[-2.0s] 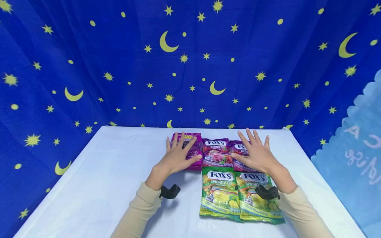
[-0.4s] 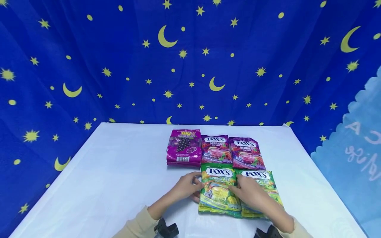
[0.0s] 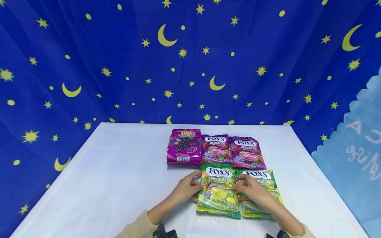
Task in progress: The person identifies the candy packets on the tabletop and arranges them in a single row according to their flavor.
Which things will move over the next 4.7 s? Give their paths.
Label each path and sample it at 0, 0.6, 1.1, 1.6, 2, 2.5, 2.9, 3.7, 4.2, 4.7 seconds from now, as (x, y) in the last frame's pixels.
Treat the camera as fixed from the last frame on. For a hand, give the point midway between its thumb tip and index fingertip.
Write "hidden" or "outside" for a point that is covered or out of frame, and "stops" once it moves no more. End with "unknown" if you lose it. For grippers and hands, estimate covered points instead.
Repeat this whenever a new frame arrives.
green Fox's Spring Tea candy packets: (218, 191) (219, 199) (208, 190) (188, 171) (168, 155) (147, 148) (136, 148) (133, 149) stops
left hand: (202, 180) (202, 188) (190, 177) (170, 164) (151, 151) (128, 144) (116, 145) (113, 149) (113, 151) (113, 154)
right hand: (233, 182) (235, 189) (224, 180) (203, 163) (182, 150) (159, 145) (147, 146) (145, 149) stops

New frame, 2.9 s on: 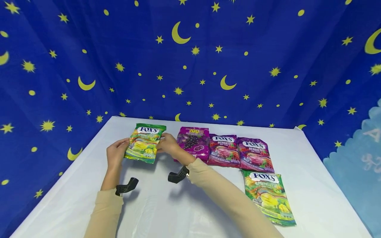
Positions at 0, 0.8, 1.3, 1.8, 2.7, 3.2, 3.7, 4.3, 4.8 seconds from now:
left hand: (126, 139) (122, 143) (122, 145) (122, 148) (136, 136) (168, 148) (202, 170) (232, 182) (241, 188)
right hand: (155, 142) (153, 145) (154, 145) (151, 146) (154, 150) (192, 155) (237, 167) (274, 174) (281, 192)

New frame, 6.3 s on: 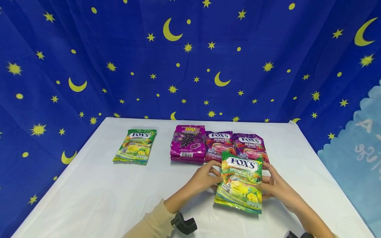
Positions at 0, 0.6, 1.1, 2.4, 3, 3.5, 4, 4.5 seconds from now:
green Fox's Spring Tea candy packets: (240, 183) (218, 168) (199, 160) (160, 142) (157, 143) (157, 144) stops
left hand: (222, 173) (201, 160) (183, 151) (144, 138) (143, 141) stops
right hand: (256, 173) (235, 160) (216, 151) (174, 133) (171, 133) (169, 140) (166, 141) (167, 136)

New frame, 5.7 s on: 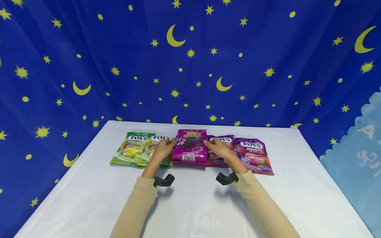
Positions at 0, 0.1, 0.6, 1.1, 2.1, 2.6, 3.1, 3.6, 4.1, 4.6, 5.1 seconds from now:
magenta grape gummy packets: (190, 147) (190, 147) (190, 146) (190, 146) (204, 141) (204, 142) (201, 143) (191, 145) (187, 149) stops
left hand: (172, 141) (173, 142) (175, 142) (175, 142) (186, 138) (186, 139) (184, 139) (176, 141) (172, 145) stops
right hand: (205, 142) (204, 143) (203, 145) (204, 144) (219, 142) (219, 142) (216, 143) (206, 145) (202, 148) (202, 148) (205, 147)

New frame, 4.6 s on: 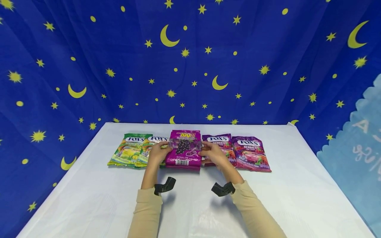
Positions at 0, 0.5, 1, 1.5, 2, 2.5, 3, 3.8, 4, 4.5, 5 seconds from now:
purple Fox's Berries candy packets: (218, 149) (218, 149) (218, 149) (218, 149) (219, 151) (221, 155) (227, 154) (221, 149) stops
left hand: (169, 146) (169, 145) (176, 137) (213, 141) (210, 144) (213, 145) (212, 146) (207, 144) (205, 144) stops
right hand: (199, 148) (201, 146) (213, 143) (229, 144) (230, 150) (229, 151) (238, 147) (238, 143) (237, 143) (234, 143) (232, 144)

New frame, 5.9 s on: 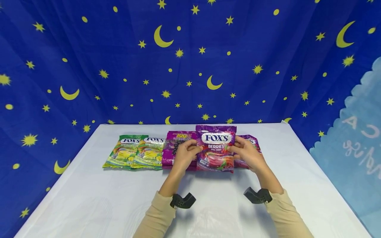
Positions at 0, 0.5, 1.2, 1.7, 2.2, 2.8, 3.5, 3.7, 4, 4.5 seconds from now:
purple Fox's Berries candy packets: (215, 148) (216, 149) (217, 152) (215, 153) stops
purple Fox's Berries candy packets: (250, 148) (250, 148) (250, 148) (250, 148) (250, 148) (250, 148) (250, 148) (250, 148) (245, 150) (245, 155)
left hand: (199, 145) (200, 145) (203, 147) (200, 148) (199, 147) (199, 148) (230, 150) (230, 150) (233, 151) (233, 152)
right hand: (227, 142) (226, 142) (230, 145) (226, 146) (224, 146) (223, 149) (255, 144) (260, 148) (260, 149) (259, 153)

